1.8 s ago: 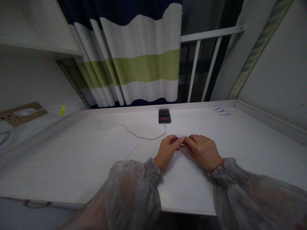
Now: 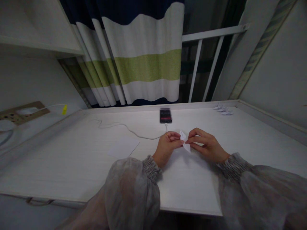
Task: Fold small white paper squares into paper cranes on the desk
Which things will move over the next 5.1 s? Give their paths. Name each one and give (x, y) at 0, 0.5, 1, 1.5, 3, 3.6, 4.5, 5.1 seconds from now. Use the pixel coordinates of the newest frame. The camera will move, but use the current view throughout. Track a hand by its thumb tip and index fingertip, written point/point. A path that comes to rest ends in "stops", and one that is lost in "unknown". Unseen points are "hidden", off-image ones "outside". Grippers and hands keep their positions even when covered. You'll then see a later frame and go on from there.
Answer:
partly folded white paper crane: (186, 142) (186, 137) (185, 137) (185, 138) (185, 137) stops
left hand: (186, 142)/(180, 137) (188, 142)/(183, 139) (187, 142)/(182, 141) (186, 142)/(182, 135) (188, 141)/(191, 140) (187, 141)/(185, 136) (186, 140)/(178, 137) (185, 139)/(181, 138)

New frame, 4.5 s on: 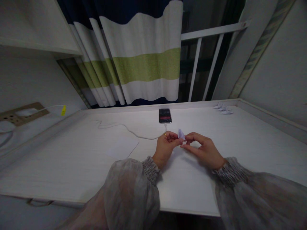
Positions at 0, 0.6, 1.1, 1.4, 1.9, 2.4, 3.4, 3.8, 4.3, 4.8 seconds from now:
right hand: (183, 145)/(183, 142) (184, 141)/(186, 142) (184, 142)/(186, 142) (184, 141)/(186, 142) (186, 139)/(187, 133) (185, 140)/(186, 133) (185, 140)/(185, 133) (186, 141)/(185, 136) (186, 141)/(185, 139) (187, 143)/(186, 141)

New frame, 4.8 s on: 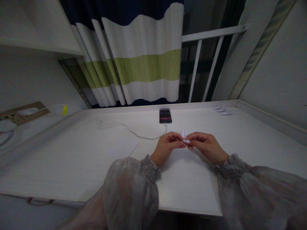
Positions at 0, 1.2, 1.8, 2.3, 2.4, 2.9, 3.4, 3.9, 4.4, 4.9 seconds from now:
partly folded white paper crane: (185, 137) (185, 138) (186, 139) (183, 140) (183, 141) (183, 140) (183, 140) (182, 145) stops
left hand: (186, 143)/(182, 140) (186, 143)/(178, 137) (187, 144)/(179, 139) (185, 141)/(175, 135) (185, 141)/(173, 135) (184, 140)/(168, 134) (185, 140)/(176, 134) (185, 139)/(181, 138) (183, 137)/(182, 141) (181, 136)/(181, 137)
right hand: (188, 142)/(186, 141) (186, 142)/(187, 140) (186, 142)/(190, 145) (183, 143)/(186, 145) (182, 144)/(186, 147) (185, 143)/(187, 147) (184, 143)/(187, 147) (182, 147)/(186, 149) (180, 148)/(184, 150) (180, 149)/(184, 150)

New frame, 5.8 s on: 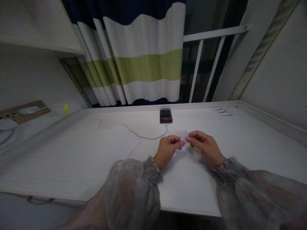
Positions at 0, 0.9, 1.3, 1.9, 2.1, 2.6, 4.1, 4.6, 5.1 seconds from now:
left hand: (187, 141)/(185, 144) (188, 145)/(188, 147) (190, 145)/(189, 146) (186, 141)/(183, 145) (187, 141)/(179, 139) (184, 138)/(181, 140) (186, 141)/(180, 135) (186, 142)/(183, 137) (187, 143)/(183, 138)
right hand: (186, 139)/(188, 139) (187, 137)/(188, 139) (190, 134)/(190, 139) (184, 140)/(187, 143) (184, 140)/(186, 144) (185, 140)/(186, 144) (186, 141)/(188, 135) stops

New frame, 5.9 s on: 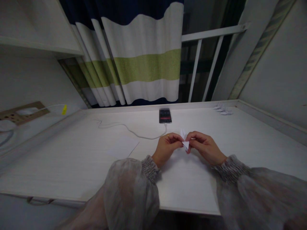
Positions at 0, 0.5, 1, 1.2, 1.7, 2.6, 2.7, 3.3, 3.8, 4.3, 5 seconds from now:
partly folded white paper crane: (185, 142) (185, 141) (184, 138) (184, 137) (184, 137) (184, 138) (184, 137) (184, 138) (183, 135) (185, 137) (183, 139)
left hand: (186, 144)/(183, 141) (186, 143)/(180, 136) (185, 142)/(174, 133) (186, 141)/(183, 137) (185, 140)/(183, 140) (186, 139)/(183, 141) (186, 138)/(182, 140) (185, 139)/(182, 142) (184, 138)/(182, 140) (185, 140)/(182, 139) (186, 142)/(182, 141)

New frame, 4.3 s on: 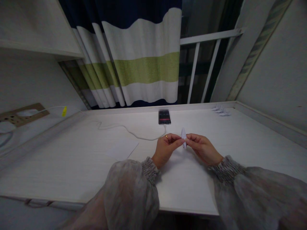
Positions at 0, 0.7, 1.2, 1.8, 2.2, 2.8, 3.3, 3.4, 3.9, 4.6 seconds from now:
partly folded white paper crane: (184, 138) (181, 140) (181, 140) (182, 144) (183, 145) (182, 145) (181, 145) stops
left hand: (184, 140)/(181, 140) (185, 143)/(181, 142) (185, 142)/(178, 142) (185, 142)/(184, 143) (187, 146)/(186, 145) (187, 145)/(186, 144) (188, 145)/(185, 144) (188, 145)/(186, 142) (186, 142)/(184, 142) (184, 140)/(184, 139)
right hand: (184, 140)/(186, 144) (187, 138)/(185, 140) (185, 142)/(184, 142) (188, 138)/(185, 137) (187, 140)/(185, 138) (188, 141)/(185, 140) stops

